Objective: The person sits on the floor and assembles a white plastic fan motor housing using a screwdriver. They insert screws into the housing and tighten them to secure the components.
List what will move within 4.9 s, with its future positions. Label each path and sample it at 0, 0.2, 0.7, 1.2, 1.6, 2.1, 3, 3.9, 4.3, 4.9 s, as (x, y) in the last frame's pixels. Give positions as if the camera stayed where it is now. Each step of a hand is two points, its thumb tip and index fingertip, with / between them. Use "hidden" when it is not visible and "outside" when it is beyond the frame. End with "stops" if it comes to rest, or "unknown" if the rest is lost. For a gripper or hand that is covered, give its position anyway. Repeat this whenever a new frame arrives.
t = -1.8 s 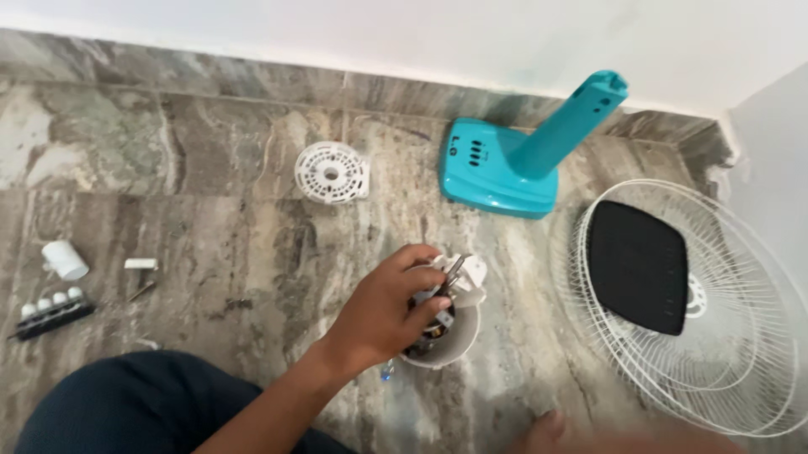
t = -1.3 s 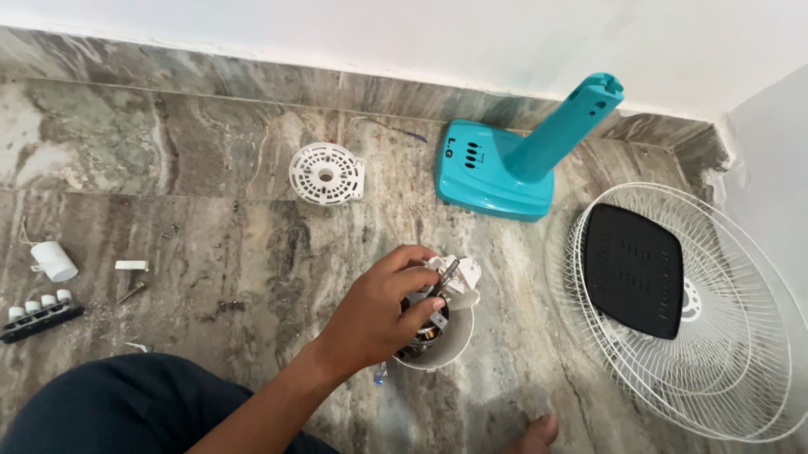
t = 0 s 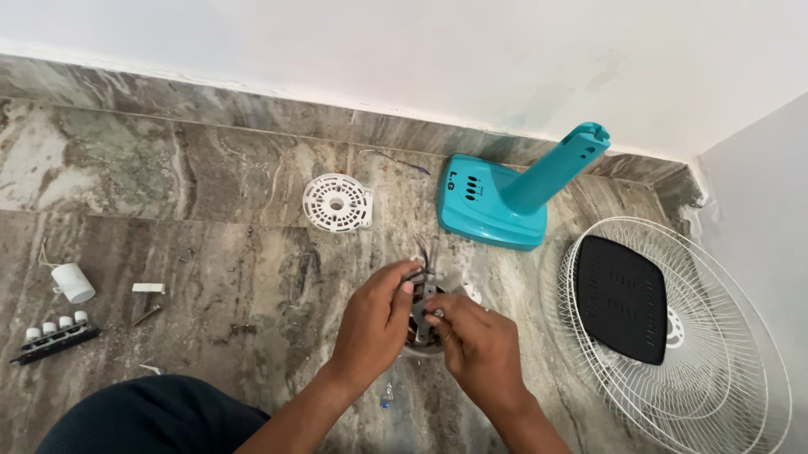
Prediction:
white slotted round motor cover: (337, 203) (337, 203) (337, 203) (337, 203) (337, 203) (334, 207) (416, 312) (457, 318) (453, 315) (494, 310)
fan motor in white plastic housing: (425, 318) (421, 323) (429, 308) (434, 299) (425, 310) (429, 308) (419, 355) (440, 338) (450, 330) (430, 313)
yellow-handled screwdriver: (439, 314) (442, 307) (452, 306) (444, 305) (454, 320) (457, 314) hidden (505, 402) (530, 352) (557, 371)
left hand: (407, 281)/(415, 264) (401, 283)/(412, 270) (404, 287)/(410, 262) (424, 319)/(408, 324) (336, 243)/(315, 225) (311, 212)/(298, 214) (397, 320)/(381, 297) (426, 366)/(424, 326) (446, 374)/(419, 330) (441, 355)/(402, 258)
right hand: (431, 318)/(434, 305) (431, 315)/(435, 301) (441, 309)/(445, 298) (436, 311)/(437, 299) (431, 322)/(430, 305) (434, 311)/(437, 299) (434, 327)/(436, 291) (448, 330)/(453, 298) (518, 294)/(496, 279) (535, 281)/(522, 264)

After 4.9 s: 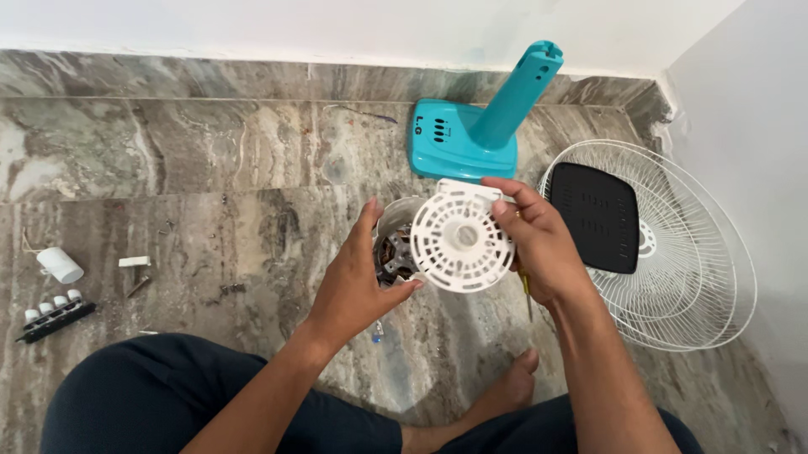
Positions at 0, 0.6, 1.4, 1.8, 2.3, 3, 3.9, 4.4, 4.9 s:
white slotted round motor cover: (463, 237) (432, 296) (420, 255) (424, 272) (406, 271) (411, 270) (411, 257) (410, 260) (414, 254)
fan motor in white plastic housing: (403, 247) (412, 235) (417, 263) (390, 245) (407, 253) (414, 250) (415, 246) (412, 249) (414, 259)
yellow-handled screwdriver: (525, 282) (527, 297) (530, 317) (521, 315) (498, 322) (458, 238) hidden hidden hidden
left hand: (418, 285)/(369, 199) (415, 297)/(400, 216) (382, 246)/(388, 241) (354, 246)/(379, 215) (393, 264)/(388, 214) (407, 282)/(397, 219) (408, 254)/(405, 201) (410, 278)/(393, 199) (412, 262)/(392, 203)
right hand: (496, 203)/(485, 190) (410, 257)/(400, 242) (454, 242)/(467, 241) (449, 244)/(435, 237) (423, 247)/(430, 236) (415, 237)/(427, 224) (404, 260)/(450, 218) (412, 265)/(432, 222) (416, 241)/(434, 221)

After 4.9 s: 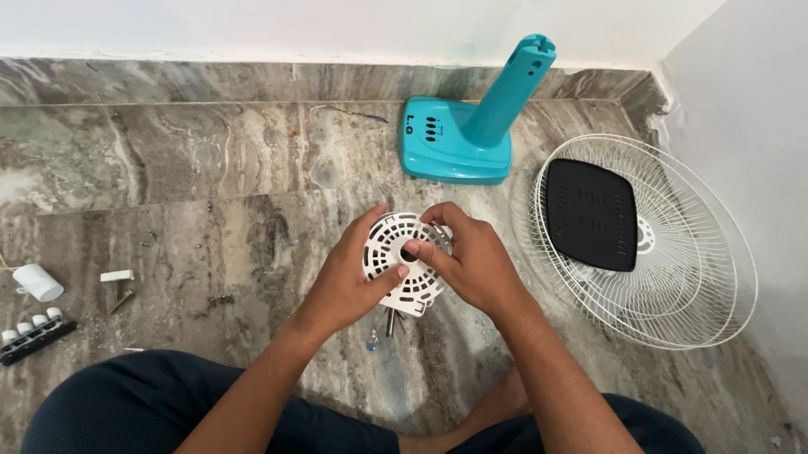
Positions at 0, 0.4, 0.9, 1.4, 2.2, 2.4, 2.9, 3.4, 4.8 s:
yellow-handled screwdriver: hidden (487, 314) hidden hidden (461, 265) (462, 265) (459, 266) (456, 278) (468, 378)
left hand: (405, 267)/(382, 206) (407, 265)/(383, 211) (414, 273)/(411, 228) (411, 268)/(408, 233) (414, 269)/(406, 218) (410, 270)/(399, 218) (414, 263)/(394, 219) (409, 258)/(405, 224) (390, 232)/(396, 224)
right hand: (407, 246)/(427, 223) (404, 254)/(426, 211) (407, 244)/(426, 222) (404, 253)/(427, 219) (407, 255)/(427, 207) (409, 254)/(417, 222) (409, 245)/(413, 221) (400, 254)/(413, 216) (421, 301)/(422, 276)

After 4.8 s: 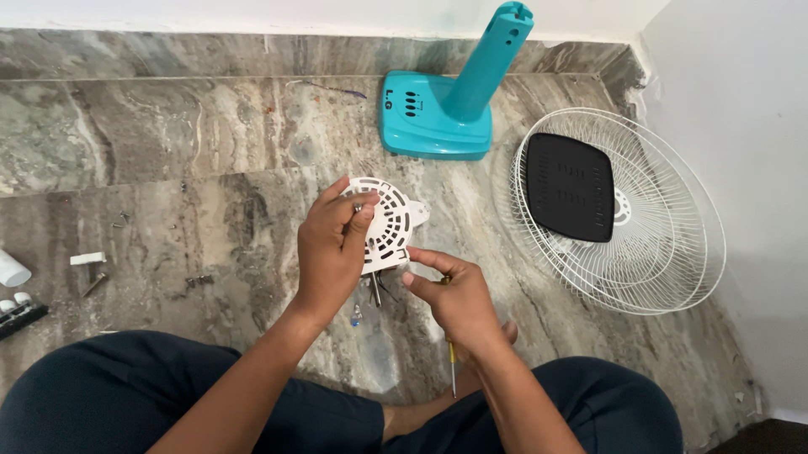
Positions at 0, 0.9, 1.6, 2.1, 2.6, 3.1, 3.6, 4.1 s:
yellow-handled screwdriver: (451, 348) (423, 352) (441, 335) (445, 332) (445, 328) (438, 309) (426, 313) (417, 307)
left hand: (370, 206)/(376, 198) (371, 206)/(375, 198) (374, 208)/(377, 202) (376, 206)/(377, 204) (381, 212)/(379, 203) (390, 238)/(359, 163) (393, 243)/(364, 176) (396, 242)/(370, 188)
right hand: (403, 275)/(404, 251) (391, 268)/(400, 252) (404, 255)/(401, 264) (402, 247)/(404, 269) (399, 248)/(416, 230) (407, 226)/(418, 206) (403, 224)/(407, 222) (403, 213)/(413, 227)

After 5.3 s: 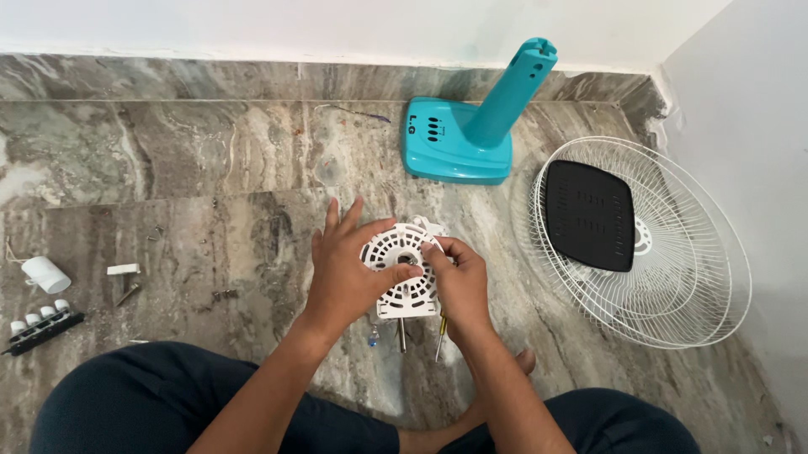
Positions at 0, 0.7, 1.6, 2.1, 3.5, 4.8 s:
white slotted round motor cover: (405, 266) (405, 262) (404, 254) (403, 239) (396, 244) (402, 228)
fan motor in white plastic housing: (407, 274) (407, 272) (403, 279) (403, 271) (400, 265) (402, 253)
yellow-handled screwdriver: (443, 325) (440, 327) (474, 327) (461, 322) hidden (409, 338)
left hand: (418, 276)/(391, 225) (409, 266)/(370, 201) (385, 257)/(367, 227) (389, 276)/(359, 215) (381, 283)/(355, 243) (387, 272)/(358, 238)
right hand: (429, 247)/(421, 245) (431, 242)/(425, 237) (421, 263)/(427, 247) (425, 251)/(431, 226) (408, 281)/(427, 249) (423, 268)/(432, 237)

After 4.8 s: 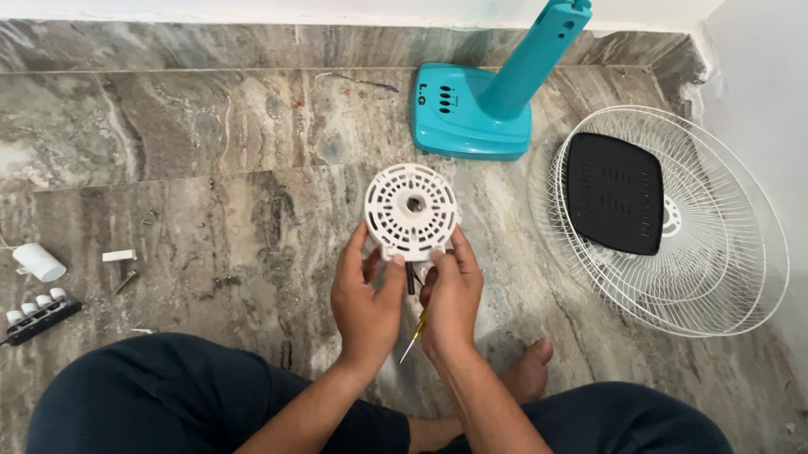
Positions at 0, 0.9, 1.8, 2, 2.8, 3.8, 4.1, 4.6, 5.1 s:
white slotted round motor cover: (412, 211) (416, 198) (412, 199) (411, 198) (411, 215) (406, 230) (405, 226) (410, 225) (408, 239)
fan motor in white plastic housing: (412, 237) (412, 231) (410, 227) (411, 224) (412, 232) (402, 251) (402, 248) (405, 248) (407, 253)
yellow-handled screwdriver: (419, 327) (444, 325) (469, 318) (481, 317) (478, 310) (482, 281) (478, 293) (487, 255) (470, 248)
left hand: (396, 259)/(364, 222) (397, 256)/(369, 192) (397, 253)/(379, 197) (400, 252)/(382, 195) (380, 219)/(370, 190) (385, 234)/(379, 199) (396, 239)/(382, 186) (400, 239)/(407, 196) (419, 239)/(414, 227)
right hand: (435, 253)/(444, 219) (416, 237)/(436, 233) (420, 240)/(435, 230) (433, 238)/(451, 213) (447, 227)/(447, 209) (494, 208)/(505, 187) (471, 219)/(472, 195) (500, 224)/(521, 180) (474, 230)/(483, 185)

